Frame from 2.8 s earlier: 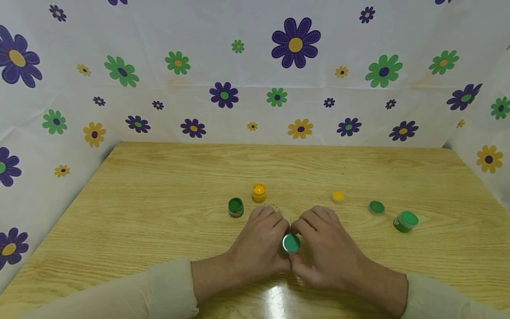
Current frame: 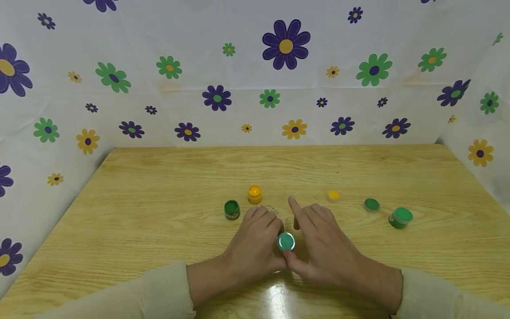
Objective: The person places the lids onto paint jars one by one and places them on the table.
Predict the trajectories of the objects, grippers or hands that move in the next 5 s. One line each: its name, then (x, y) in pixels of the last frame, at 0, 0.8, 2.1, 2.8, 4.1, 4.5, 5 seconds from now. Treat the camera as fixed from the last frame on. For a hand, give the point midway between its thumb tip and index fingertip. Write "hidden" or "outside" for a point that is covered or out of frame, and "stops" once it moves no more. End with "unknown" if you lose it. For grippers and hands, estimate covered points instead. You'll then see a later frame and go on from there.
right hand: (276, 221) (278, 237) (278, 240) stops

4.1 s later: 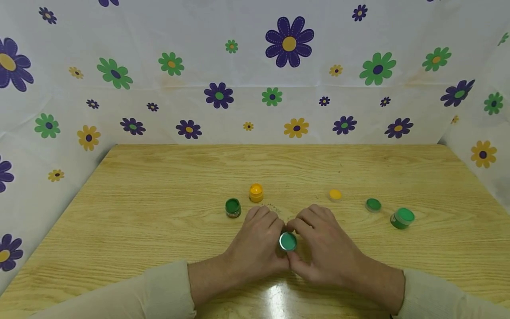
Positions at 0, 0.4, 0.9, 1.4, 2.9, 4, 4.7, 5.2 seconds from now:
light green jar lid: (288, 241) (288, 241) (288, 243) (290, 246) (314, 245) (366, 230) (379, 222) (382, 223)
green paint jar with label: hidden hidden hidden hidden (311, 252) (362, 235) (376, 230) (378, 230)
left hand: (278, 241) (278, 241) (278, 243) (278, 248) (251, 240) (222, 211) (227, 208) (229, 209)
right hand: (279, 238) (279, 238) (280, 241) (282, 243) (303, 242) (351, 229) (367, 212) (360, 200)

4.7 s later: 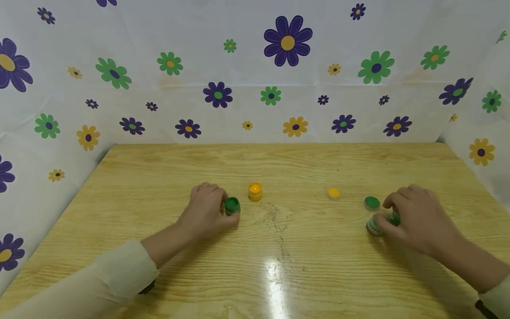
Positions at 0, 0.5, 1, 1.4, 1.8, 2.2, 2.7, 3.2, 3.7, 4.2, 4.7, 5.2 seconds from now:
dark green paint jar: (232, 206) (234, 208) (237, 211) (241, 215) (245, 219) (253, 225) (266, 233) (277, 239) (276, 239) stops
dark green jar lid: (372, 203) (372, 203) (370, 203) (365, 194) (341, 207) (318, 226) (291, 235) (284, 237) (283, 236) (279, 235) stops
left hand: (226, 207) (228, 208) (231, 211) (235, 214) (237, 217) (244, 224) (255, 233) (269, 240) (271, 237) (269, 235) stops
right hand: (365, 210) (359, 198) (355, 204) (349, 196) (328, 208) (308, 225) (283, 234) (275, 235) (272, 234) (270, 233) (270, 228) (270, 220)

